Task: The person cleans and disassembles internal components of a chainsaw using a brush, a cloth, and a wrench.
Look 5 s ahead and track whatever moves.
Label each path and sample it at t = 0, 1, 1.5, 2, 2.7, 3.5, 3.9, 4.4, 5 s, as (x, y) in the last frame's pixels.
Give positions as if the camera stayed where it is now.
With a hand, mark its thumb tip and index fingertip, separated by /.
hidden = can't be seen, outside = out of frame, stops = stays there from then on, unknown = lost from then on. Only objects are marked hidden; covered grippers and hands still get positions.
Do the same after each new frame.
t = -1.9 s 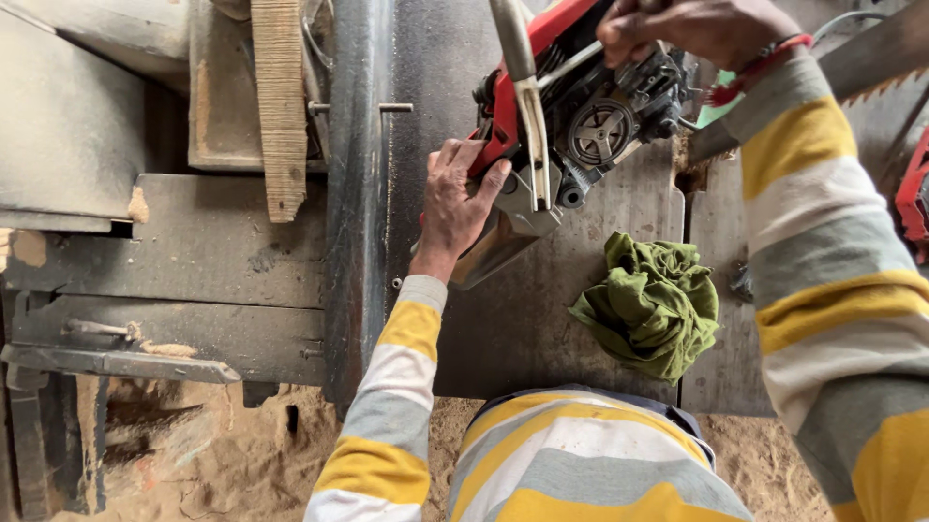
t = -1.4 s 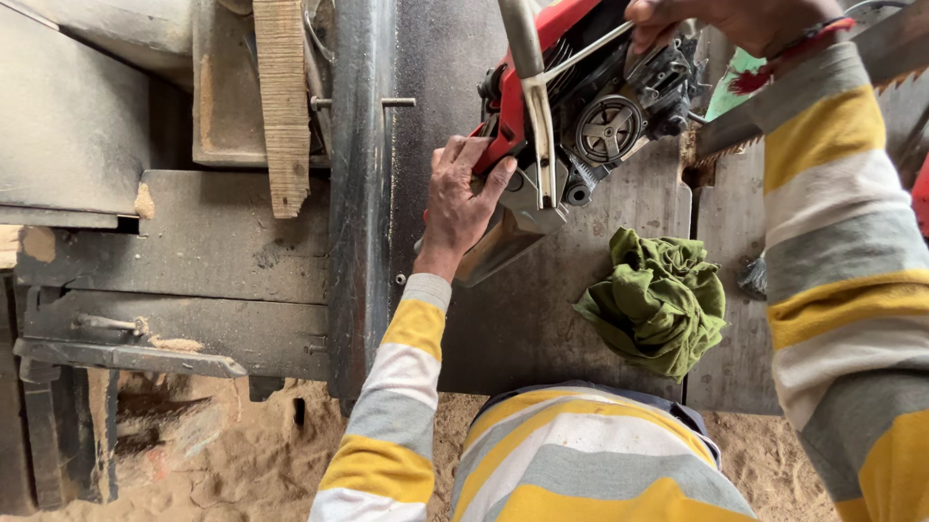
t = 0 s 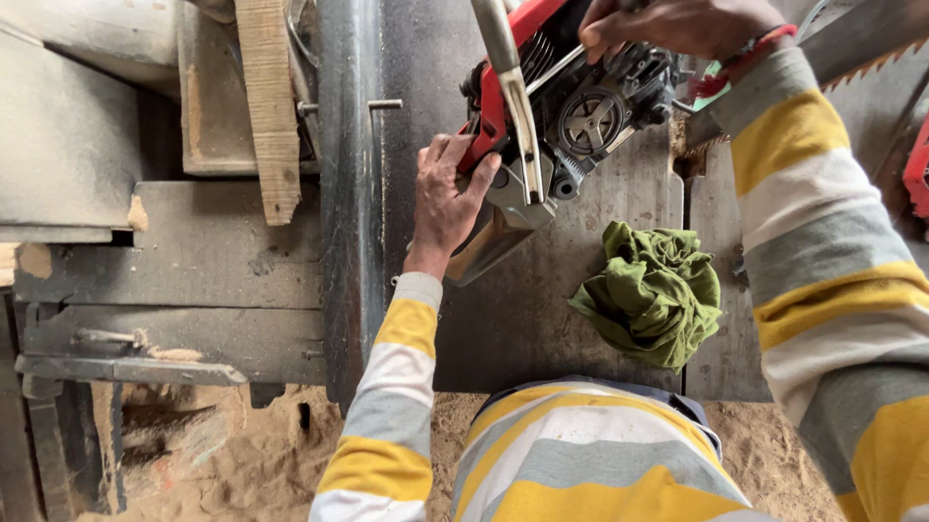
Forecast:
metal T-shaped wrench: (578, 52) (584, 67) (580, 59) (578, 74) (570, 104) (596, 94) (582, 90) (579, 86) (574, 92)
right hand: (591, 34)/(584, 42) (598, 45)/(593, 38) (597, 54)/(591, 44) (597, 62)/(592, 54) (582, 83)/(586, 72) (613, 90)/(624, 70) (598, 82)/(613, 61) (594, 83)/(603, 62) (590, 81)/(602, 60)

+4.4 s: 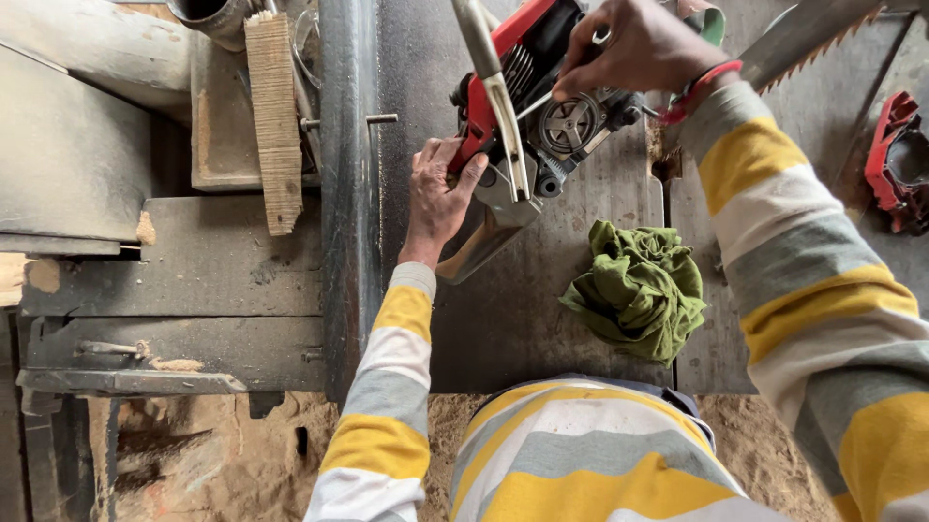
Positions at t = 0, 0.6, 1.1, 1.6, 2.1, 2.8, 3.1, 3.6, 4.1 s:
red and grey chainsaw body: (530, 113) (532, 113) (534, 105) (515, 97) (527, 92) (535, 107) stops
metal T-shaped wrench: (549, 96) (545, 104) (550, 96) (547, 135) (549, 154) (507, 175) (506, 189) (517, 242) (610, 221)
left hand: (486, 158)/(476, 151) (492, 159)/(482, 148) (493, 152)/(477, 135) (468, 136)/(452, 121) (463, 170)/(458, 119) (493, 190)/(464, 126) (488, 194)/(462, 123) (477, 156)/(469, 130) (490, 152)/(476, 135)
right hand: (561, 93)/(569, 75) (559, 93)/(569, 76) (572, 88)/(588, 65) (566, 126)/(565, 120) (554, 154)/(558, 152) (517, 165)/(525, 164) (500, 184)/(507, 183) (527, 244)/(523, 234) (603, 266)/(603, 236)

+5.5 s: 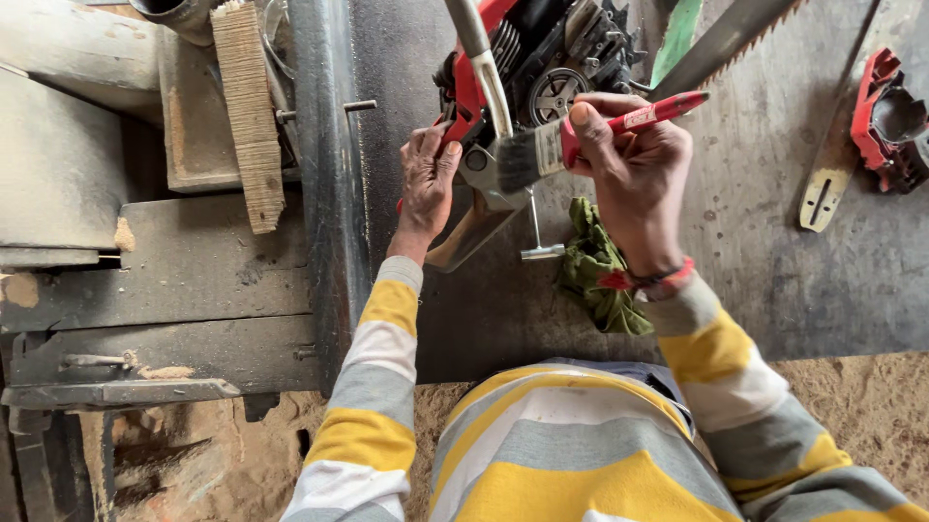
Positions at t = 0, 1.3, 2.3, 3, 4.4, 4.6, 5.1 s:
red and grey chainsaw body: (515, 84) (521, 78) (522, 80) (506, 84) (497, 100) (507, 105) (510, 81)
red-handled paintbrush: (573, 139) (532, 149) (519, 161) (571, 165) (545, 45) (521, 20) (550, 144)
left hand: (457, 145)/(462, 132) (436, 146)/(458, 130) (429, 141)/(451, 127) (430, 139)/(441, 130) (446, 144)/(450, 139) (450, 147)/(451, 139) (450, 141)/(451, 129)
right hand: (577, 121)/(574, 116) (506, 131)/(488, 122) (493, 135)/(472, 134) (544, 158)/(535, 142) (509, 81)/(512, 66) (511, 83)/(511, 69) (526, 139)/(538, 151)

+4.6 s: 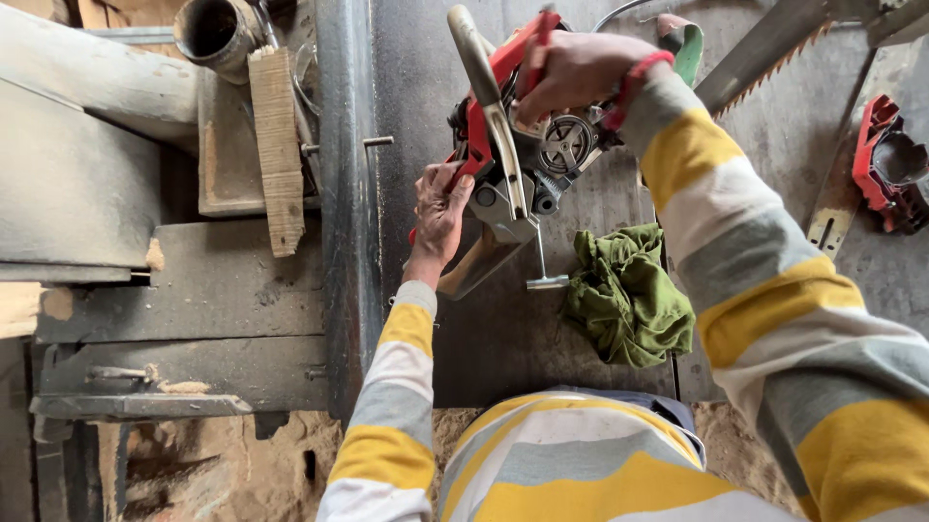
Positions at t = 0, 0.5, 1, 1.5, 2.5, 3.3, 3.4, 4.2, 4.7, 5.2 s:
red and grey chainsaw body: (523, 142) (526, 121) (518, 121) (517, 122) (514, 118) (510, 140) (510, 134) (532, 150) (529, 152) (525, 143)
red-handled paintbrush: (533, 70) (561, 177) (591, 222) (594, 232) (656, 157) (624, 171) (643, 138) (636, 210) (716, 259) (712, 263)
crumpled green cloth: (627, 296) (627, 296) (627, 296) (627, 296) (627, 296) (627, 296) (627, 296) (627, 296) (627, 296) (594, 265)
left hand: (470, 180)/(471, 173) (470, 174)/(471, 164) (461, 169)/(464, 165) (480, 176)/(456, 165) (494, 178)/(442, 150) (498, 181)/(441, 158) (503, 178)/(435, 148) (499, 175)/(477, 166) (495, 175)/(476, 163) (491, 171)/(474, 162)
right hand: (526, 123)/(526, 110) (540, 172)/(551, 183) (567, 226)/(586, 233) (570, 232)/(580, 232) (650, 141)/(629, 165) (594, 152)/(608, 162) (620, 131)/(617, 144) (617, 197)/(619, 200) (710, 254)/(693, 279) (597, 302)/(597, 258)

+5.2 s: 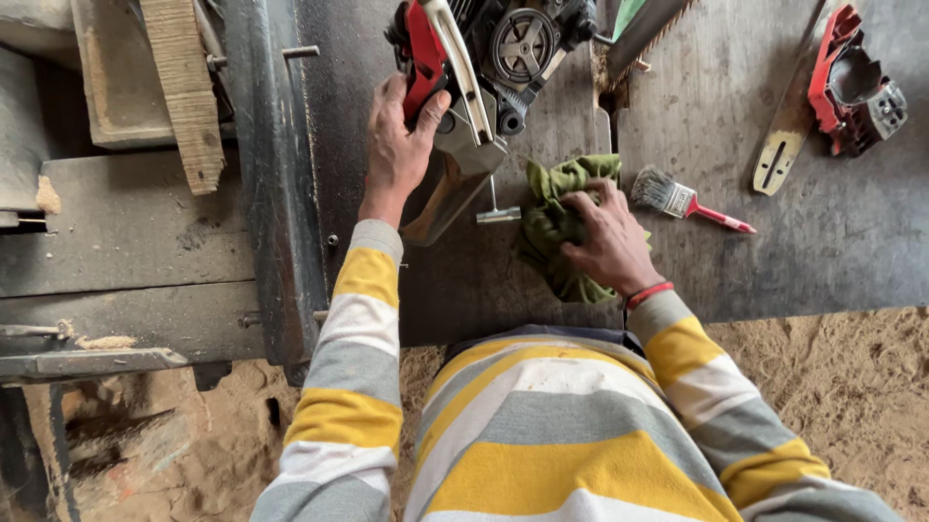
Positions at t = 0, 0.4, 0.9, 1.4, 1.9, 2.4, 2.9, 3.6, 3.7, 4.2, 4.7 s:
metal T-shaped wrench: (495, 203) (495, 203) (495, 207) (559, 206) (591, 175) (535, 180) (537, 178) (546, 115) (537, 121) (553, 169) (547, 173)
crumpled green cloth: (569, 228) (659, 206) (695, 217) stops
left hand: (445, 98)/(424, 85) (448, 96)/(425, 84) (451, 98)/(426, 83) (456, 100)/(423, 67) (457, 100)/(431, 62) (459, 99)/(439, 67) (467, 100)/(445, 72) (463, 102)/(444, 70) (460, 99)/(443, 69) (467, 108)/(439, 72) (488, 104)/(385, 56)
right hand: (563, 248)/(565, 199) (673, 194)/(681, 160) (511, 252)/(493, 210) (560, 215)/(564, 196) (575, 179)/(570, 178) (529, 186)/(529, 171) (535, 186)/(536, 181) (548, 127)/(540, 111) (535, 131)/(530, 110) (551, 164)/(547, 152) (552, 188)/(543, 166)

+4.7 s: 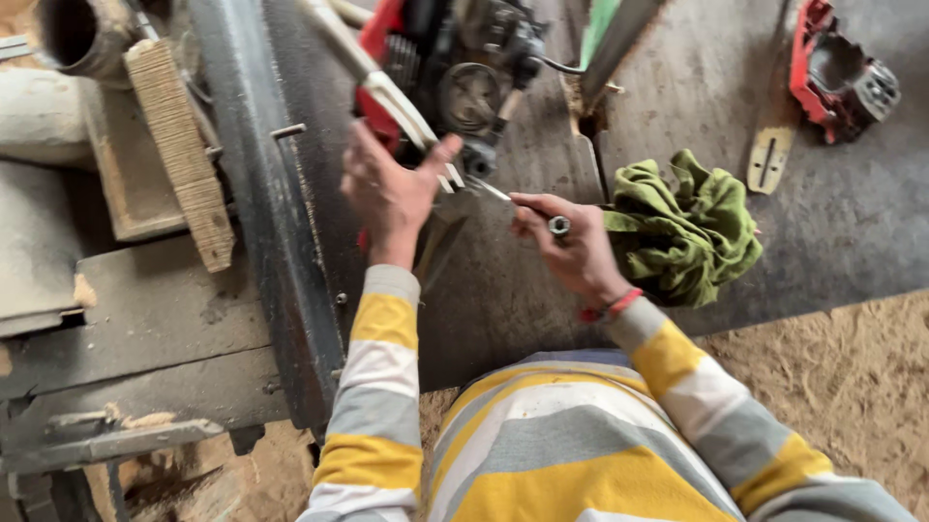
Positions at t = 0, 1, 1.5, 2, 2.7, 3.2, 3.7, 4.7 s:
red and grey chainsaw body: (447, 99) (426, 98) (474, 121) (468, 140) (451, 149) (427, 149) (461, 139) (482, 145)
metal T-shaped wrench: (517, 203) (514, 199) (556, 199) hidden hidden (548, 218) (577, 212) (623, 140)
left hand: (453, 148)/(353, 122) (427, 134)/(360, 129) (506, 167)/(442, 153) (489, 219)/(468, 208) (427, 161)/(427, 176) (418, 114)/(357, 46) (424, 72)/(380, 61) (450, 107)/(405, 88)
right hand: (520, 218)/(509, 199) (520, 223)/(516, 209) (562, 210)/(569, 182) (496, 95)/(510, 59) (495, 105)/(491, 75) (426, 61)/(419, 32) (585, 232)/(593, 218) (625, 142)/(615, 135)

